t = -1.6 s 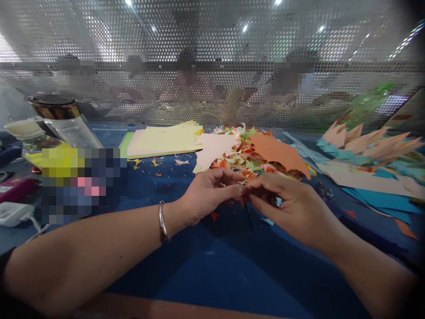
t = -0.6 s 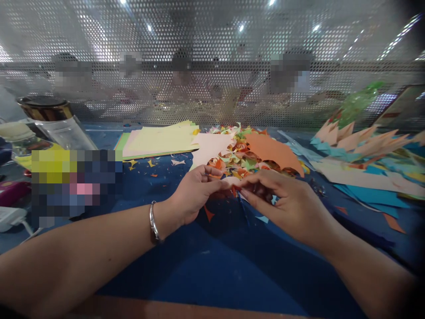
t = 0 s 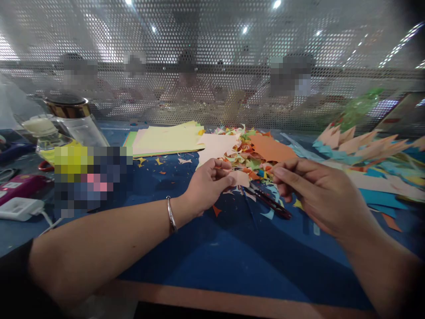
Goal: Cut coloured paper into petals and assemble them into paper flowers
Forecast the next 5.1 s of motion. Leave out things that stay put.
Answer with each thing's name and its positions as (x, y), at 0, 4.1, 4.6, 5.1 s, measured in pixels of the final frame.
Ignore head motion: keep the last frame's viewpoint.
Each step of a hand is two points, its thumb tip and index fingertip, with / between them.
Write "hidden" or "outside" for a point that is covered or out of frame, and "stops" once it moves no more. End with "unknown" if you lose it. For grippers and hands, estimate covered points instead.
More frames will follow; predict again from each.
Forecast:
small pale pink paper petal: (239, 179) (250, 206) (251, 192) (246, 182)
left hand: (235, 178)/(229, 170) (248, 204)/(244, 204) (242, 189)/(241, 187) (243, 178)/(233, 181)
right hand: (271, 168)/(276, 180) (320, 254)/(301, 248) unknown

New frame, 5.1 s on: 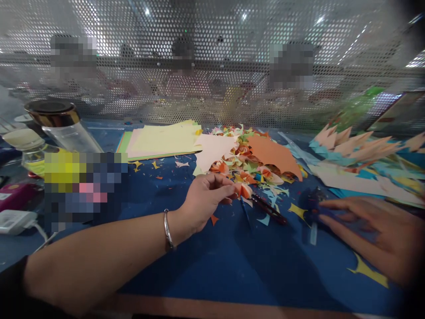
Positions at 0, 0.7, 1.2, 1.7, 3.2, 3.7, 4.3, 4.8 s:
small pale pink paper petal: (244, 191) (244, 191) (224, 170) hidden hidden (225, 199) stops
dark-handled scissors: (267, 208) (267, 208) (267, 208) hidden (265, 222) (259, 209) (259, 200) (261, 201)
left hand: (240, 186)/(231, 189) (247, 195)/(240, 198) (228, 186)/(221, 183) (229, 192)/(232, 193) (249, 209)/(258, 192) (224, 172)/(228, 168) (212, 185)/(218, 176) (207, 182)/(214, 171)

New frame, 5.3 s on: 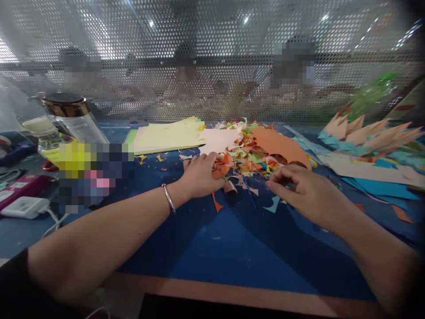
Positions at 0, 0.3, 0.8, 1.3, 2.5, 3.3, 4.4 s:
dark-handled scissors: (274, 184) (278, 190) (271, 169) (268, 165) (259, 165) (261, 165) (254, 168)
orange paper scrap: hidden hidden (224, 166) (226, 165) (242, 180) (239, 158) (230, 159)
left hand: (224, 181)/(221, 163) (232, 187)/(220, 170) (221, 176)/(216, 171) (227, 176)/(222, 172) (250, 180)/(243, 177) (249, 171)/(242, 171) (245, 163)/(241, 163)
right hand: (266, 183)/(273, 189) (262, 179)/(273, 189) (258, 161)/(267, 168) (258, 167)/(258, 160) (248, 161)/(246, 161) (253, 159)/(252, 159) (247, 172)/(247, 171)

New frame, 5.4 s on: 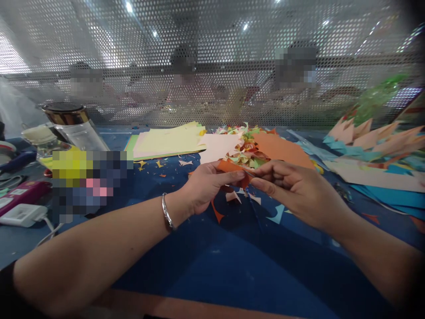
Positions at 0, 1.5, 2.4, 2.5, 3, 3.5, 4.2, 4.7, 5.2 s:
orange paper scrap: (234, 172) (238, 175) (238, 176) (238, 176) (239, 180) (242, 180) (245, 183) (246, 186) (249, 188)
left hand: (248, 174)/(244, 177) (251, 175)/(243, 179) (253, 178)/(246, 181) (253, 179)/(245, 181) (252, 182)/(245, 185) (250, 177)/(242, 179) (251, 180)/(241, 183) (256, 183)/(243, 184) (254, 181)/(247, 185)
right hand: (249, 181)/(249, 182) (250, 183)/(251, 184) (250, 184)/(252, 186) (250, 184)/(252, 187) (249, 185)/(252, 188) (250, 183)/(253, 187) (249, 185)/(252, 187) (249, 186)/(254, 190) (249, 185)/(255, 190)

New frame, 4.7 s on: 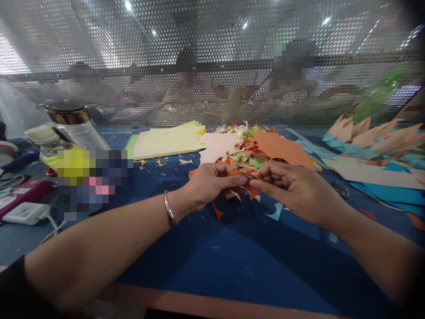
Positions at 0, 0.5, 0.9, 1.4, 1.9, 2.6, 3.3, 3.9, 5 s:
orange paper scrap: (246, 183) (249, 185) (253, 190) (255, 194) (257, 195) (258, 198) (260, 201) (258, 201) (254, 203)
left hand: (255, 181)/(242, 181) (253, 178)/(246, 183) (253, 180)/(247, 186) (257, 184)/(248, 189) (260, 186)/(248, 191) (259, 192)/(248, 193) stops

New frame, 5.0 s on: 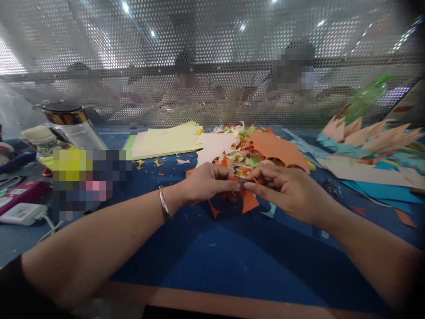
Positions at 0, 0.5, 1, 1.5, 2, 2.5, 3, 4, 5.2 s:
dark-handled scissors: (248, 182) (249, 180) (252, 186) (255, 198) (265, 210) stops
orange paper scrap: (248, 200) (226, 191) (203, 202) (203, 202) hidden hidden hidden hidden hidden
small orange paper petal: hidden (225, 164) (226, 162) hidden hidden hidden (241, 175) stops
left hand: (255, 192)/(240, 192) (233, 175)/(222, 184) (230, 167)/(232, 176) (231, 159)/(240, 164) (244, 174)/(249, 179) (243, 173)/(248, 181) (248, 182)/(253, 196) (252, 183)/(256, 196) (246, 185)/(254, 205)
right hand: (244, 184)/(252, 193) (243, 185)/(248, 190) (240, 194)/(248, 193) (240, 203)/(245, 199) (248, 190)/(233, 187) (246, 186)/(239, 190) (245, 178)/(246, 180) stops

